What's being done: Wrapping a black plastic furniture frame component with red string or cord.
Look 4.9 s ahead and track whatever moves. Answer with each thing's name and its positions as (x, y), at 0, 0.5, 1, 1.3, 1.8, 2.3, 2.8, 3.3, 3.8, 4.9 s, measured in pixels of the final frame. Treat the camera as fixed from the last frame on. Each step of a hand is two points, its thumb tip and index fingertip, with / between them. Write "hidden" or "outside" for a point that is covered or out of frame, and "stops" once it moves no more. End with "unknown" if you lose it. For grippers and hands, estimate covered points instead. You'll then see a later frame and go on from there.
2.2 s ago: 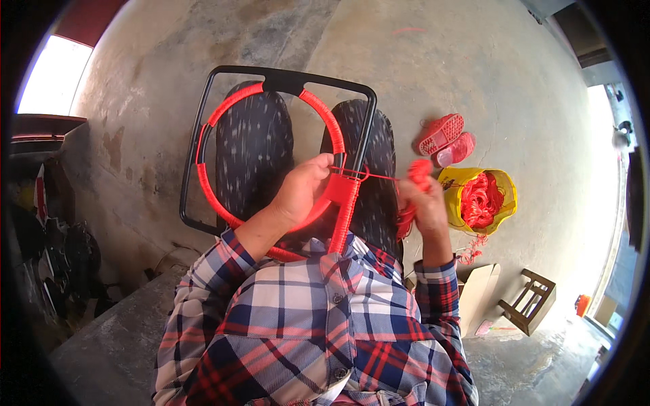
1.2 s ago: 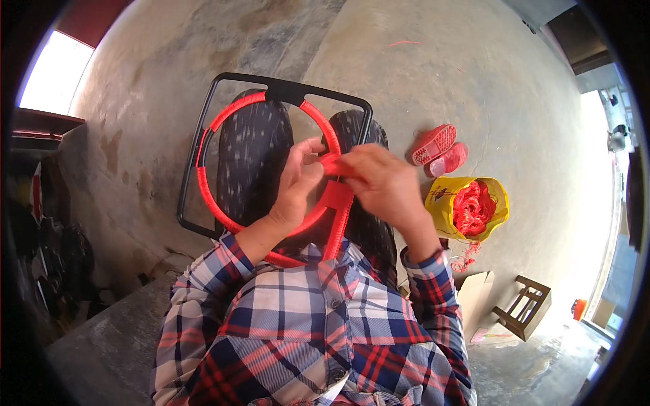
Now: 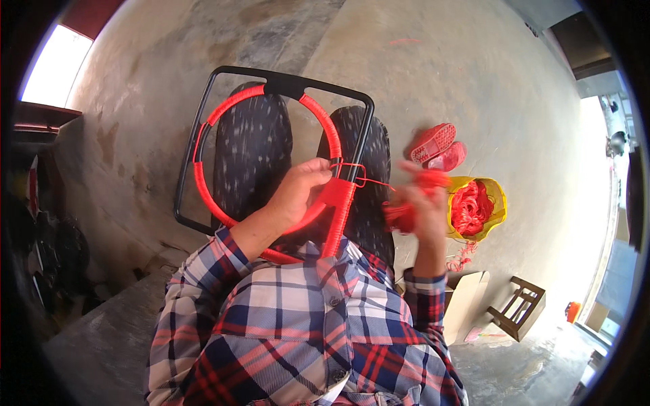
bundle of red string: (419, 195) (421, 210) (374, 193) (359, 173) (363, 175) (395, 189) (397, 202) (460, 214) (328, 169) (429, 217)
left hand: (329, 174)/(341, 168) (330, 180)/(332, 174) (306, 159)/(327, 166) (314, 160)/(327, 166) (308, 165)/(320, 171) (324, 173)/(346, 162) (326, 170)/(344, 173) (320, 180)/(338, 180) (317, 175)/(319, 153) (329, 186)/(340, 181)
right hand: (407, 188)/(408, 180) (414, 217)/(416, 206) (386, 201)/(384, 183) (355, 190)/(355, 165) (371, 193)/(378, 157) (385, 189)/(385, 184) (382, 199)/(387, 205) (476, 204)/(465, 201) (341, 171)/(343, 143) (425, 196)/(423, 184)

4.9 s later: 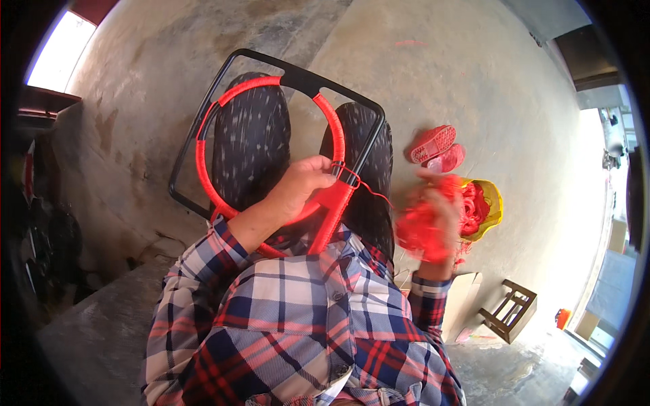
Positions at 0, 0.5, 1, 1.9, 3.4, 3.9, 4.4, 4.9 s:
bundle of red string: (432, 213) (433, 207) (411, 215) (399, 172) (406, 214) (325, 156) (329, 154) (476, 228)
left hand: (333, 178)/(344, 173) (328, 173)/(335, 167) (318, 146)/(343, 158) (322, 162)/(318, 142) (327, 175)/(336, 167) (325, 160)/(330, 138) (329, 176)/(344, 164) (332, 166)/(343, 164)
right hand: (429, 192)/(426, 180) (431, 191)/(433, 185) (412, 225)/(409, 207) (407, 168)/(402, 165) (395, 208)/(398, 209) (341, 170)/(334, 147) (363, 185)/(368, 172) (489, 203)/(488, 197)

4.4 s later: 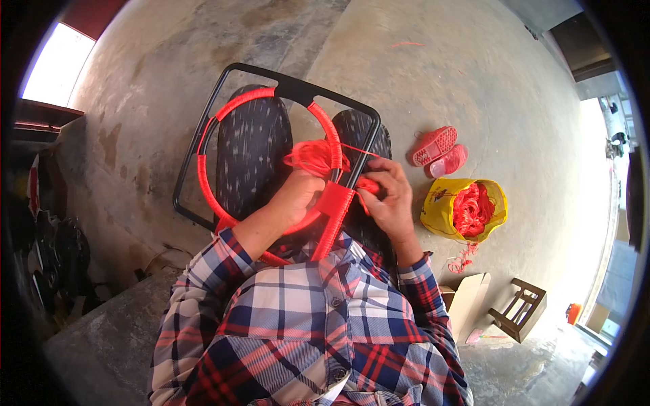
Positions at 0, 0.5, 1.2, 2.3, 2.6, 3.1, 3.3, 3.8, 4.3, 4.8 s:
bundle of red string: (327, 162) (478, 229) (506, 229) (338, 172) (404, 213) (439, 208) (394, 206) (423, 228) (432, 179) (509, 144)
left hand: (329, 185)/(342, 172) (331, 175)/(342, 172) (321, 164)/(333, 166) (323, 169)/(320, 158) (311, 156)/(319, 157) (322, 168)/(348, 163) (323, 173)/(345, 168) (319, 169)/(338, 163) (328, 170)/(346, 177) (329, 163)/(344, 166)
right hand: (363, 191)/(366, 179) (489, 203)/(489, 196) (518, 216)/(513, 217) (337, 180)/(337, 152) (411, 210)/(410, 203) (436, 194)/(435, 185) (382, 200)/(384, 200) (415, 221)/(418, 227) (431, 168)/(440, 154) (526, 136)/(521, 119)

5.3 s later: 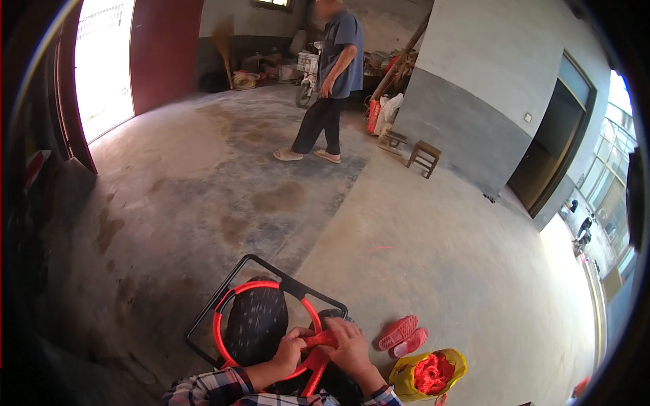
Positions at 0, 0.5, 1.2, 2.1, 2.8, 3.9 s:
bundle of red string: (322, 339) (306, 324) (303, 323) (311, 325) (385, 364) (386, 365)
left hand: (306, 343)/(312, 332) (308, 352)/(311, 345) (311, 339)/(314, 337) (316, 342)/(320, 338) (320, 350)/(330, 345) (315, 355)/(318, 351)
right hand: (324, 344)/(326, 323) (437, 312)/(451, 298) (387, 336)/(385, 336) (334, 353)/(341, 343) (410, 367)/(415, 344) (380, 362)/(383, 355)

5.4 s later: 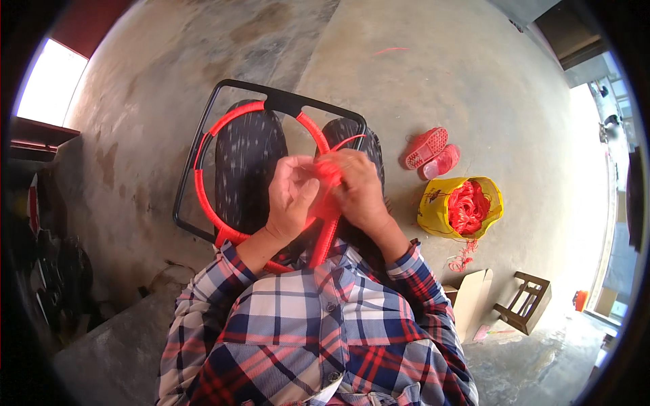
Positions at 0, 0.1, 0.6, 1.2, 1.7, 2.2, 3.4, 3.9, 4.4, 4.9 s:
bundle of red string: (328, 175) (350, 167) (479, 199) (390, 207) (463, 207) (519, 204) (483, 217) (380, 200) (367, 245) (359, 207)
left hand: (319, 183)/(312, 162) (315, 183)/(310, 163) (313, 174)/(330, 162) (316, 186)/(333, 184) (322, 175)/(336, 179) (322, 174)/(334, 174) (317, 179)/(328, 171) (327, 189)/(333, 182) (345, 196)/(318, 157) (317, 171)/(334, 177)
right hand: (329, 186)/(329, 159) (359, 169)/(360, 153) (514, 186)/(503, 193) (378, 198)/(384, 206) (480, 183)/(472, 190) (535, 198)/(539, 185) (506, 218)/(499, 201) (367, 199)/(371, 196) (369, 269)/(350, 244) (354, 201)/(349, 179)

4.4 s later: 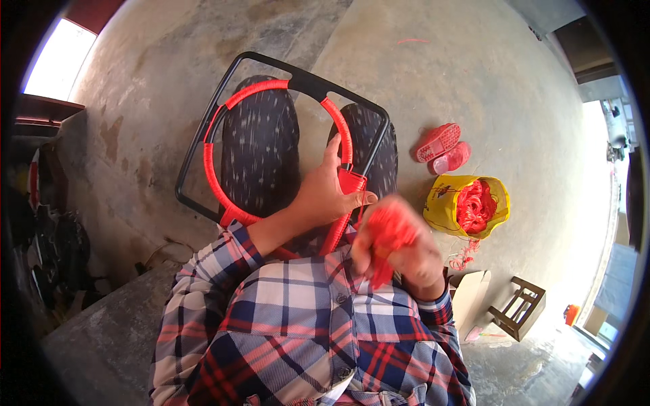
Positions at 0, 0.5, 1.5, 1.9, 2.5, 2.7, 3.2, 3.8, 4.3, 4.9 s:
black plastic frame with red-wrapped ring: (309, 85) (304, 82) (306, 77) (304, 84) (306, 83) (303, 83) (295, 81) (299, 92) (290, 78) (290, 86)
bundle of red string: (389, 233) (375, 194) (453, 196) (418, 186) (438, 185) (430, 198) (415, 203) (421, 206) (325, 149) (356, 164)
left hand: (361, 181)/(337, 138) (334, 152)/(351, 160) (338, 166)/(355, 153) (338, 165)/(351, 156) (340, 159)/(352, 154) (341, 158)/(354, 156) (337, 156)/(347, 154) (338, 169)/(352, 167) (324, 151)/(330, 129) (327, 171)/(339, 159)
right hand: (389, 258)/(370, 230) (369, 187)/(367, 164) (468, 179)/(460, 174) (407, 179)/(407, 177) (429, 174)/(430, 176) (428, 183)/(423, 193) (410, 199)/(409, 209) (414, 202)/(413, 207) (344, 161)/(337, 141) (376, 186)/(383, 169)

